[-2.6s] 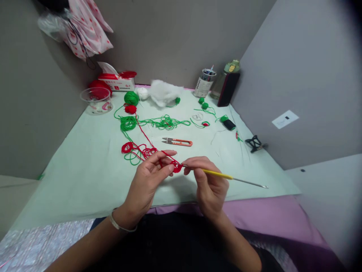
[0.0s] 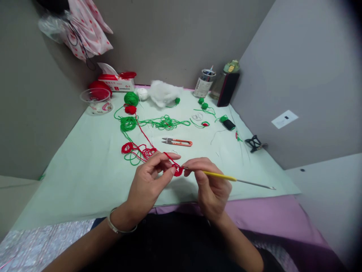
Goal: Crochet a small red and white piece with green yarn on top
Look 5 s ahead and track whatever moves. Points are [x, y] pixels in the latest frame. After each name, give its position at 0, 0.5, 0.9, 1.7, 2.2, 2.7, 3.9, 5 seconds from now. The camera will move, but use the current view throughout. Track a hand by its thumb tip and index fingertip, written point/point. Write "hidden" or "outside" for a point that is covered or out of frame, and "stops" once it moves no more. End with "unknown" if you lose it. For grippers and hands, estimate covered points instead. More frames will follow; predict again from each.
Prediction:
yellow-handled crochet hook: [224, 177] [222, 181] [217, 168] [220, 172] [219, 171] [220, 174] [212, 168] [219, 171]
left hand: [177, 168]/[179, 159] [175, 168]/[180, 160] [178, 169]/[180, 158] [176, 169]/[176, 152] [174, 169]/[175, 153] [174, 169]/[175, 153] [178, 169]/[177, 153] [175, 166]/[175, 154]

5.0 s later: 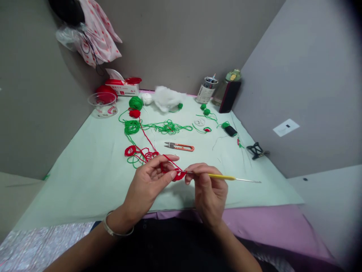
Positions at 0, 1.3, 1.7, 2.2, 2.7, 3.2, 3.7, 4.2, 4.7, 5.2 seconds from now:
yellow-handled crochet hook: [222, 177] [218, 187] [220, 183] [219, 182] [218, 184] [220, 182] [220, 186] [218, 188] [218, 183] [218, 182]
right hand: [201, 172]/[193, 173] [194, 176]/[186, 175] [196, 173]/[188, 174] [196, 174]/[187, 173] [195, 174]/[186, 174] [197, 175]/[188, 175] [195, 176]/[187, 176] [194, 177]/[185, 176] [194, 173]/[186, 172] [194, 172]/[187, 172]

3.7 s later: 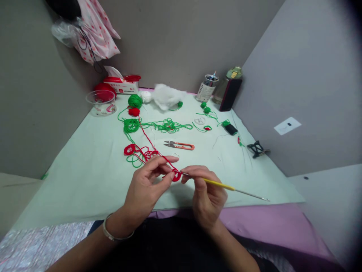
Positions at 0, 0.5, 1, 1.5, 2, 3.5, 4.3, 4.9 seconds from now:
yellow-handled crochet hook: [222, 185] [220, 187] [219, 182] [219, 181] [219, 184] [212, 186] [211, 184] [193, 206]
small red crochet piece: [176, 176] [175, 174] [177, 174] [175, 174] [175, 174] [170, 172] [172, 169] [177, 170]
left hand: [175, 172]/[178, 160] [173, 170]/[178, 159] [177, 172]/[178, 158] [176, 172]/[177, 157] [175, 171]/[179, 160] [171, 169]/[177, 154] [171, 167]/[173, 148] [183, 171]/[176, 147]
right hand: [196, 176]/[188, 175] [194, 176]/[185, 175] [195, 172]/[187, 171] [195, 171]/[187, 171] [194, 174]/[186, 174] [186, 176]/[175, 177] [187, 171]/[177, 172] [179, 178]/[173, 174]

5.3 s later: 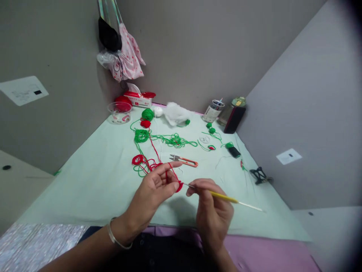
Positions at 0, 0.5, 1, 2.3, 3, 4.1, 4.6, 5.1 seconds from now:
yellow-handled crochet hook: [224, 198] [226, 217] [216, 188] [220, 208] [228, 210] [195, 231] [221, 193] [220, 189]
left hand: [183, 182]/[182, 163] [179, 185]/[183, 165] [186, 189]/[188, 172] [187, 186]/[184, 163] [185, 185]/[183, 163] [190, 186]/[186, 167] [187, 186]/[188, 168] [187, 190]/[188, 166]
right hand: [202, 187]/[196, 186] [200, 199]/[194, 195] [202, 183]/[194, 183] [198, 192]/[190, 186] [205, 197]/[196, 192] [180, 199]/[179, 193] [201, 185]/[195, 186] [205, 184]/[196, 187]

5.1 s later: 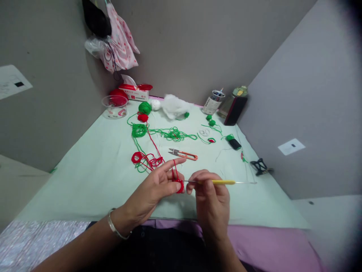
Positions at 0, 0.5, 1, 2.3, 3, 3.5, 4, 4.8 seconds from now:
yellow-handled crochet hook: [221, 182] [220, 178] [212, 189] [181, 120] [178, 130] [177, 156] [173, 162] [160, 165]
small red crochet piece: [180, 187] [183, 187] [183, 184] [173, 136] [169, 138] [172, 141] [171, 144] [173, 147]
left hand: [187, 184]/[187, 160] [189, 186]/[191, 168] [189, 182]/[185, 163] [178, 133]/[172, 135] [172, 135]/[170, 134] [179, 146]/[175, 144] [179, 145]/[175, 148] [177, 146]/[178, 144]
right hand: [205, 177]/[196, 180] [207, 176]/[198, 180] [191, 181]/[186, 179] [176, 137]/[175, 146] [184, 134]/[186, 143] [181, 131]/[184, 144] [178, 136]/[187, 147] [180, 133]/[181, 146]

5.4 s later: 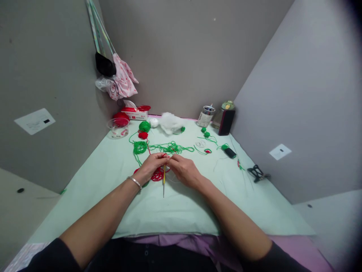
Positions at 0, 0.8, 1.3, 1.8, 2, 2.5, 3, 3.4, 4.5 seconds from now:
orange thread snips: [180, 166] [180, 166] [180, 166] [180, 166] [180, 166] [180, 166] [180, 166] [179, 166] [186, 154]
left hand: [170, 154]/[172, 153] [175, 160]/[170, 158] [175, 158]/[170, 158] [171, 156]/[173, 155] [171, 155]/[173, 155] [172, 157]/[169, 155] [170, 154]/[171, 154] [166, 150]/[167, 149] unknown
right hand: [169, 165]/[166, 169] [172, 158]/[173, 159] [172, 156]/[173, 159] [172, 160]/[172, 160] [172, 159]/[173, 161] [174, 157]/[175, 159] [173, 159]/[174, 161] [177, 157]/[178, 159] [186, 151]/[183, 158]

